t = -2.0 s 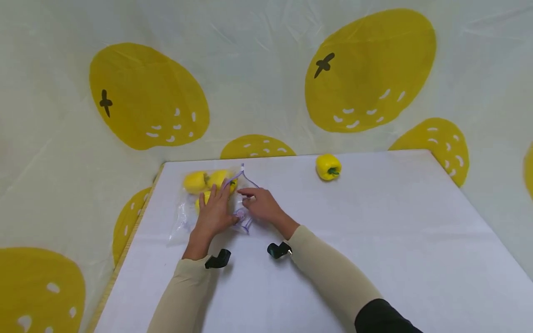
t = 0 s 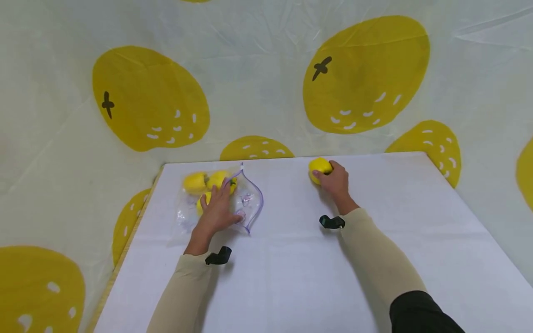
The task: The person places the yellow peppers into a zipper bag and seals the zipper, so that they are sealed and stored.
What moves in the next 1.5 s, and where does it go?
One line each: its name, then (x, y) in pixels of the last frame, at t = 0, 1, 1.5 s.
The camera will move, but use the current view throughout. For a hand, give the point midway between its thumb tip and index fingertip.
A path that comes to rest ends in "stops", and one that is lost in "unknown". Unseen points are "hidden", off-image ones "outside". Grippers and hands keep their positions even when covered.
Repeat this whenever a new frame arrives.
yellow bell pepper: (321, 170) (298, 180) (279, 186)
right hand: (328, 167) (305, 176) (286, 181)

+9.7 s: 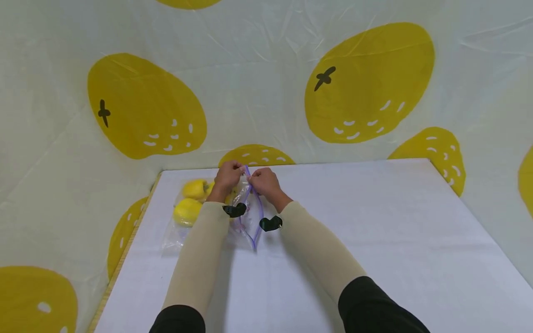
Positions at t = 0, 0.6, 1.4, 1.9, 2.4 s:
right hand: (254, 181) (256, 187) (257, 191) (259, 192) (259, 195)

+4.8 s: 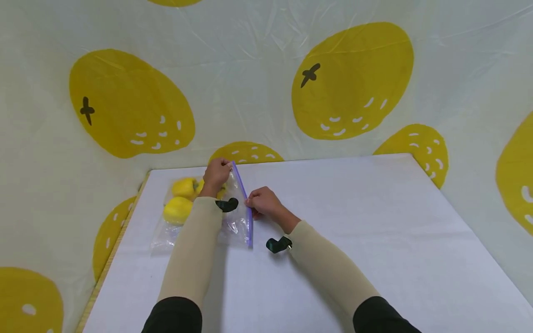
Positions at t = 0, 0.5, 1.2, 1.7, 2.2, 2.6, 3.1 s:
right hand: (251, 205) (252, 210) (252, 213) (253, 216) (253, 217) (256, 222) (259, 231)

